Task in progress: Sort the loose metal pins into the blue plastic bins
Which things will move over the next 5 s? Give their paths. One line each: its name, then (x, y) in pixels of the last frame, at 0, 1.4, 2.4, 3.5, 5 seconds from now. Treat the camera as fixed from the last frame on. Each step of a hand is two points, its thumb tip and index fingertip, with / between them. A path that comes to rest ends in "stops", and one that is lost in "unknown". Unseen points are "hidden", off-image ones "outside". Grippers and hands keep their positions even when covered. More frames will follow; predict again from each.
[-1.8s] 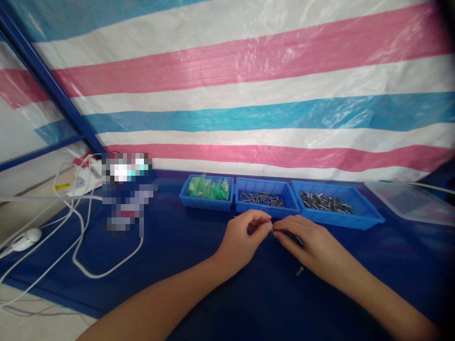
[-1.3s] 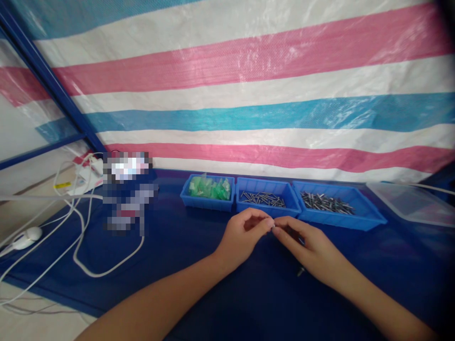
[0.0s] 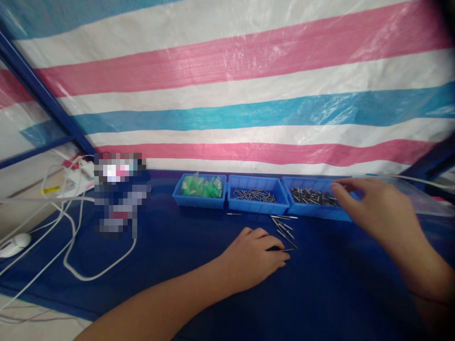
thin metal pin: (284, 250) (266, 213) hidden hidden hidden
thin metal pin: (235, 214) (235, 214) hidden (264, 225) hidden
left hand: (285, 267)/(288, 261) (263, 222)/(265, 221) (236, 219)/(235, 220) (270, 235)/(265, 232) (283, 223)/(285, 223)
right hand: (333, 187)/(335, 187) (279, 218)/(273, 223) (280, 226)/(280, 233) (267, 223)/(267, 227) (297, 210)/(292, 213)

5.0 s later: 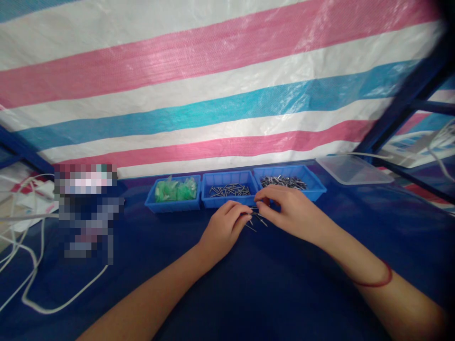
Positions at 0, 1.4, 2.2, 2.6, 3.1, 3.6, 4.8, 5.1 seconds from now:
thin metal pin: hidden (234, 233) (239, 213) (238, 212) hidden hidden hidden hidden
left hand: (249, 218)/(253, 217) (234, 243)/(226, 239) (242, 220)/(243, 220) (241, 218)/(241, 220) (249, 231)/(252, 219) (249, 232)/(252, 231) (231, 208)/(230, 202) (230, 207)/(233, 205)
right hand: (260, 204)/(258, 206) (253, 227)/(252, 219) (239, 212)/(239, 215) (240, 213)/(237, 213) (279, 179)/(283, 177) (261, 194)/(260, 189) (236, 215)/(237, 223) (237, 212)/(235, 215)

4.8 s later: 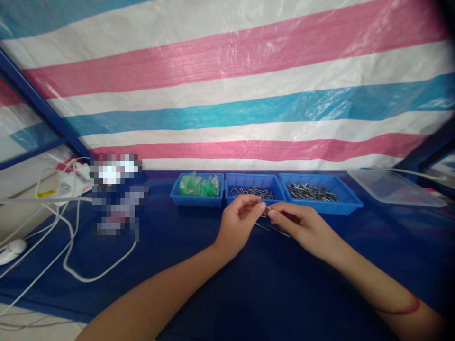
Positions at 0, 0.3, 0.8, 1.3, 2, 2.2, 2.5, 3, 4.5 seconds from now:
thin metal pin: (267, 208) (267, 207) (278, 204) hidden hidden hidden hidden hidden hidden
left hand: (263, 207)/(260, 202) (262, 206)/(264, 205) (274, 221)/(274, 216) (273, 234)/(273, 234) (264, 231)/(265, 231) (264, 225)/(265, 227) (262, 212)/(265, 210) (261, 210)/(266, 211) (270, 230)/(268, 229)
right hand: (269, 215)/(266, 223) (270, 212)/(265, 215) (289, 202)/(292, 211) (314, 185)/(313, 180) (285, 206)/(284, 210) (277, 213)/(275, 216) (269, 216)/(267, 210) (268, 221)/(265, 219) (318, 184)/(320, 186)

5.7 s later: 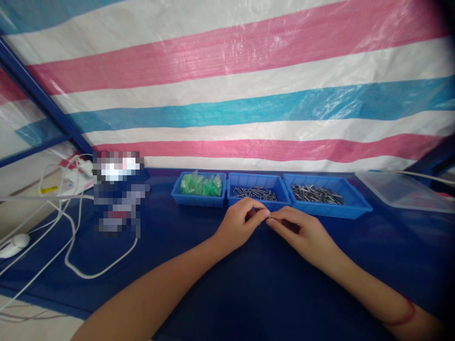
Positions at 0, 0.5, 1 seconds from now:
left hand: (268, 213)/(266, 216) (272, 217)/(274, 221) (277, 231)/(282, 231)
right hand: (269, 222)/(266, 225) (281, 213)/(280, 219) (337, 182)/(337, 183)

